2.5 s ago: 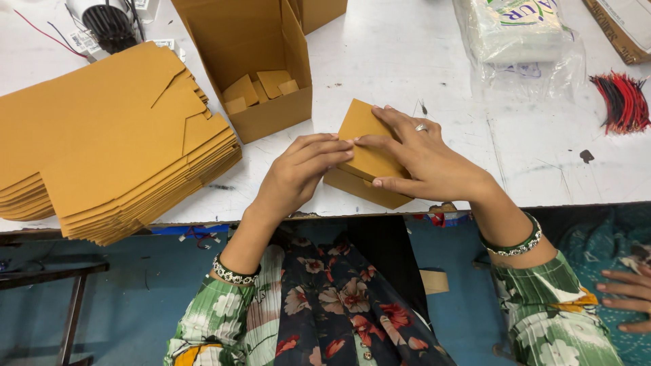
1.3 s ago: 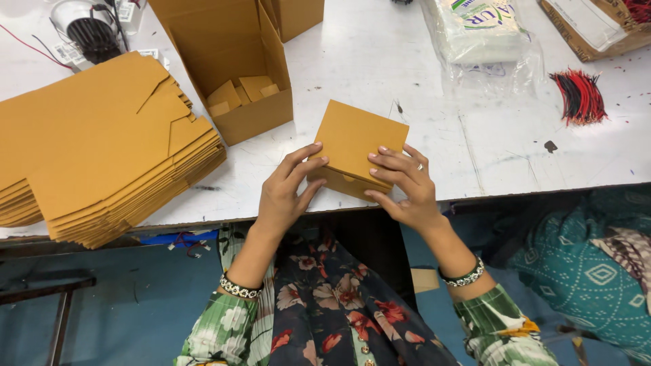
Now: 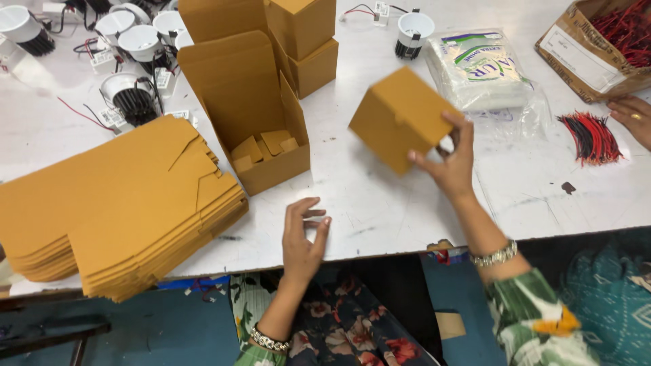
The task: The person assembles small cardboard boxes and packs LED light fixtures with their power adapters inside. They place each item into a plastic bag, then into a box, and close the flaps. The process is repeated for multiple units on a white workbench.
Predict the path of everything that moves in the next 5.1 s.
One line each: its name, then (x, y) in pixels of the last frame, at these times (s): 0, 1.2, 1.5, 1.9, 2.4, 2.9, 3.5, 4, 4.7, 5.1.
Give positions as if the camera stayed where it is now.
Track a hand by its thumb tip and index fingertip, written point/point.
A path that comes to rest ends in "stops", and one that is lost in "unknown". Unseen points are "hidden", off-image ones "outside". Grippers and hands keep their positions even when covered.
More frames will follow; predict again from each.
small brown cardboard box: (405, 119) (350, 40) stops
small brown cardboard box: (254, 122) (254, 122) (254, 122) (254, 122) (254, 122) (254, 122) (291, 133) (322, 148) stops
left hand: (326, 219)/(317, 200) (350, 218)/(341, 206) (333, 216)/(332, 208) (329, 220)/(329, 214) (323, 227)/(322, 220) (302, 187)/(280, 160) (311, 183)/(323, 169) (346, 245)/(349, 235) (339, 243)/(340, 238) (338, 240)/(338, 238)
right hand: (410, 156)/(444, 118) (380, 99)/(382, 84) (402, 314)/(399, 290) (359, 320)/(356, 316) (413, 250)/(412, 241) (442, 263)/(440, 256) (412, 264)/(410, 255) (413, 299)/(394, 284) (487, 126)/(487, 118) (480, 108)/(493, 88)

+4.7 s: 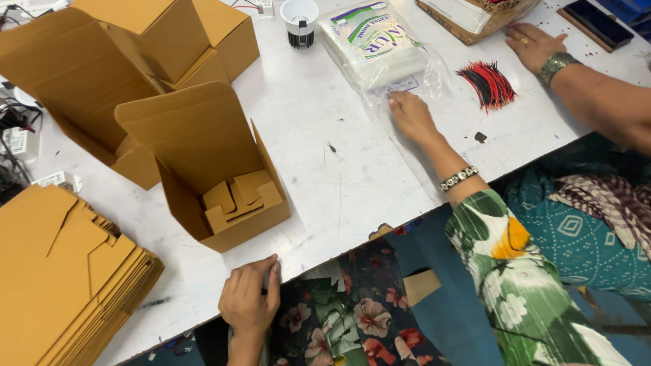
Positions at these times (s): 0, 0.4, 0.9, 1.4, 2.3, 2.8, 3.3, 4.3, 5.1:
clear plastic bag: hidden hidden hidden hidden (387, 172) (347, 238) (285, 266) (315, 298) (331, 304)
left hand: (273, 263)/(273, 259) (274, 260)/(272, 258) (278, 261)/(274, 259) (279, 261)/(276, 259) (329, 290)/(298, 239) (379, 342)/(293, 280) (231, 283)/(228, 273) (278, 269)/(295, 288) (278, 271)/(296, 286)
right hand: (392, 100)/(391, 91) (382, 84)/(387, 62) (385, 78)/(383, 56) (391, 73)/(391, 59) (418, 142)/(418, 132) (371, 207)/(369, 201) (336, 261)/(334, 247) (279, 291)/(300, 290) (295, 245)/(306, 246)

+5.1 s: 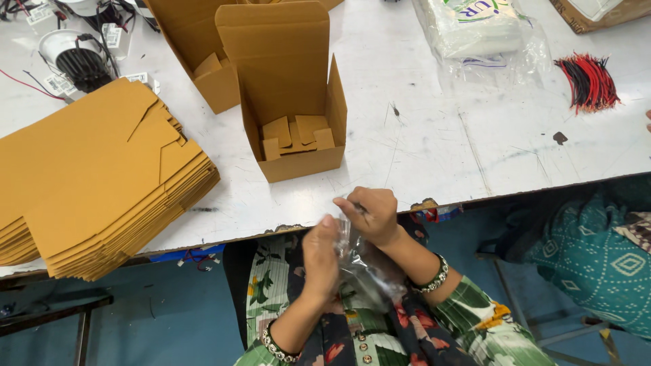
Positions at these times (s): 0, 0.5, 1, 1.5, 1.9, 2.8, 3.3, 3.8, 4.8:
white and black LED light fixture: outside outside outside outside outside outside outside outside (522, 43)
white power adapter with wires: outside outside outside outside outside outside outside outside (388, 98)
clear plastic bag: (361, 259) (348, 229) (349, 246) (357, 254) (307, 239) (307, 218) (311, 215) (317, 220) (299, 213)
clear plastic bag: hidden hidden hidden (377, 259) (441, 236) (402, 253) (392, 95) (373, 36) (472, 181)
left hand: (319, 215)/(332, 234) (312, 202)/(314, 199) (327, 221)/(329, 211) (332, 223)/(333, 224) (267, 229)/(266, 226) (277, 211)/(266, 228) (281, 193)/(279, 204) (288, 208)/(286, 219) (278, 193)/(274, 194)
right hand: (340, 196)/(350, 201) (370, 188)/(368, 185) (364, 203)/(358, 195) (406, 192)/(398, 189) (463, 192)/(479, 208) (386, 205)/(384, 201) (383, 39)/(400, 22) outside (561, 69)/(484, 65)

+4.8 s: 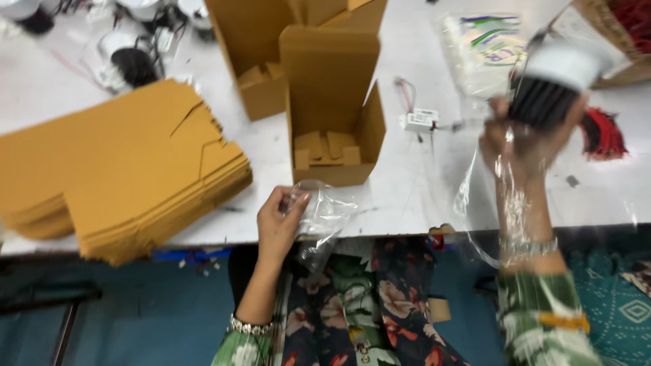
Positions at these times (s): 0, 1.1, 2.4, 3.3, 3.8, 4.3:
white and black LED light fixture: (551, 83) (392, 237) (368, 240) (350, 269) (359, 253) (368, 255)
white power adapter with wires: (421, 120) (417, 177) stops
clear plastic bag: (323, 219) (351, 239) (363, 219) (345, 259) (350, 243) (349, 234)
clear plastic bag: (493, 203) (415, 323) (401, 299) (395, 307) (399, 305) (396, 315)
left hand: (306, 197)/(302, 199) (348, 238)/(348, 224) (384, 278)/(392, 269) (324, 240)/(332, 231) (326, 243)/(333, 235) (352, 225)/(362, 219)
right hand: (584, 109)/(512, 99) (376, 269)/(411, 213) (394, 245)/(371, 252) (359, 240)/(369, 251) (378, 220)/(389, 229) (353, 281)/(363, 204)

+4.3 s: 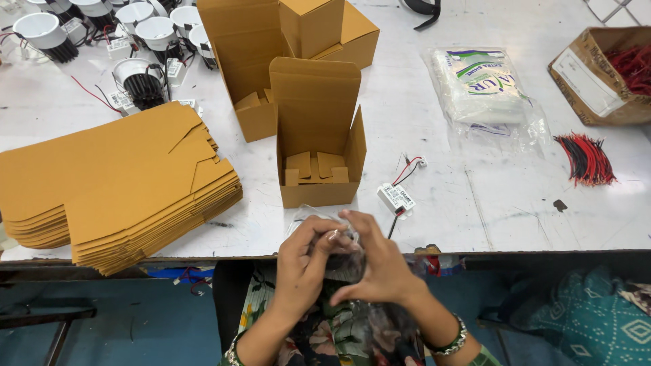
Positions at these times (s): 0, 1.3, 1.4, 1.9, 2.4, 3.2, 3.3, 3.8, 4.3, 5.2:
small brown cardboard box: (318, 142) (311, 152) (309, 152) (308, 148) (306, 143) (306, 143) (306, 143) (306, 143) (306, 143) (320, 152)
white and black LED light fixture: (341, 259) (309, 163) (305, 164) (305, 171) (308, 168) (317, 170) (319, 170) (323, 171) (306, 179) (306, 179)
white power adapter with wires: (396, 198) (396, 198) (396, 198) (396, 198) (396, 198) (396, 198) (396, 198) (407, 178) (405, 193) (472, 180)
clear plastic bag: (331, 244) (299, 168) (296, 169) (304, 169) (314, 166) (362, 176) (358, 173) (336, 169) (310, 171) (310, 171)
clear plastic bag: (374, 325) (348, 252) (349, 253) (343, 237) (353, 217) (390, 246) (391, 251) (392, 228) (410, 262) (429, 262)
left hand: (332, 234)/(343, 229) (281, 163)/(262, 136) (282, 163)/(264, 133) (284, 167)/(276, 144) (298, 172)/(278, 133) (341, 172)/(347, 168) (335, 173)/(347, 173) (325, 164)/(333, 159) (375, 198)/(342, 142) (362, 210)/(344, 206)
right hand: (334, 291)/(346, 216) (308, 180)/(322, 139) (303, 180)/(318, 140) (302, 173)/(320, 147) (313, 185)/(330, 160) (363, 179)/(366, 168) (360, 180)/(364, 168) (387, 170)/(389, 167) (402, 200)/(417, 187) (484, 187)/(470, 158)

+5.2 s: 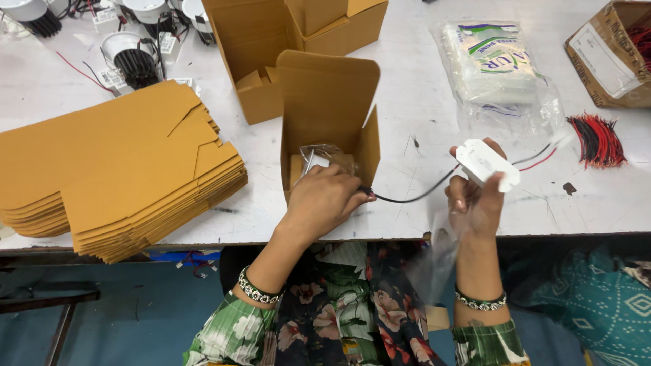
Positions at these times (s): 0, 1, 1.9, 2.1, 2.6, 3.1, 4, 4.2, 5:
white power adapter with wires: (486, 166) (337, 112) (305, 155) (305, 160) (302, 167) (302, 171) hidden hidden hidden
clear plastic bag: (439, 249) (336, 226) (337, 230) (335, 231) (340, 241) (373, 270) (363, 267) (374, 261) (366, 262)
left hand: (371, 198)/(353, 193) (321, 199)/(318, 165) (286, 172)/(296, 146) (287, 173)/(297, 148) (289, 169)/(297, 155) (287, 171)/(293, 153) (309, 146)/(308, 124) (300, 125)/(300, 118) (308, 159)/(316, 151)
right hand: (500, 174)/(485, 143) (309, 135)/(338, 93) (301, 176)/(304, 142) (301, 180)/(302, 154) (304, 176)/(305, 147) (348, 219)/(351, 205) (336, 209)/(338, 182) (332, 204)/(342, 183) (339, 197)/(336, 185)

